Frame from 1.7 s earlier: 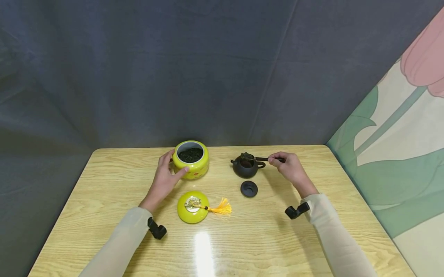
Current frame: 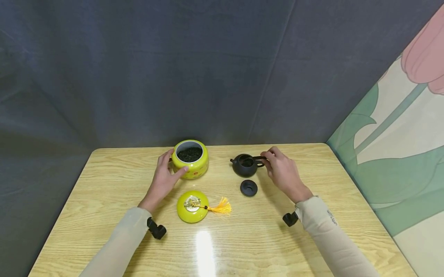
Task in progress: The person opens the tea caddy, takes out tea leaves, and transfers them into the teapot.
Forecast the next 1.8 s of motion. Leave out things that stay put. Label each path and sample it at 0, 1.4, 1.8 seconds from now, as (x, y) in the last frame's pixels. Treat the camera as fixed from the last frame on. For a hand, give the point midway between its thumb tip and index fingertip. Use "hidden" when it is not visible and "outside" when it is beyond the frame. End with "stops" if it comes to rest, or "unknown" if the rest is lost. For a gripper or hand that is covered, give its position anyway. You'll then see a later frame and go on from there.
dark wooden tea scoop: (261, 158) (266, 155) (255, 147)
right hand: (267, 158) (276, 154) (267, 148)

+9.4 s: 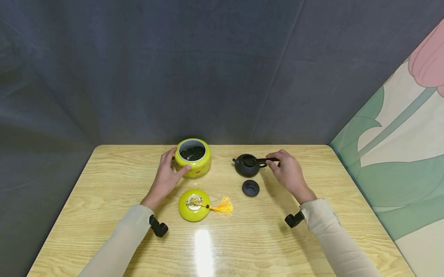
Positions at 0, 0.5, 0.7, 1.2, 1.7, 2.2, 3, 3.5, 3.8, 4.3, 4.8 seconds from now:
dark wooden tea scoop: (264, 160) (261, 158) (262, 157) (265, 161) (270, 162) (284, 164) (281, 169) (279, 169) (277, 170) stops
right hand: (272, 160) (270, 159) (271, 158) (274, 160) (279, 162) (293, 165) (290, 174) (290, 177) (290, 178) (275, 173) (253, 186)

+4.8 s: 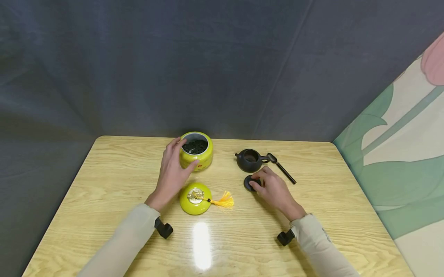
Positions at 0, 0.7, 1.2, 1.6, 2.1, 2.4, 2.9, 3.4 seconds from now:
small dark teapot lid: (252, 183) (252, 184) (252, 183) (257, 175) (257, 157) (252, 155) stops
left hand: (196, 151) (232, 163) (243, 161) (247, 159) stops
right hand: (255, 182) (257, 183) (258, 183) (263, 175) (263, 157) (259, 155) stops

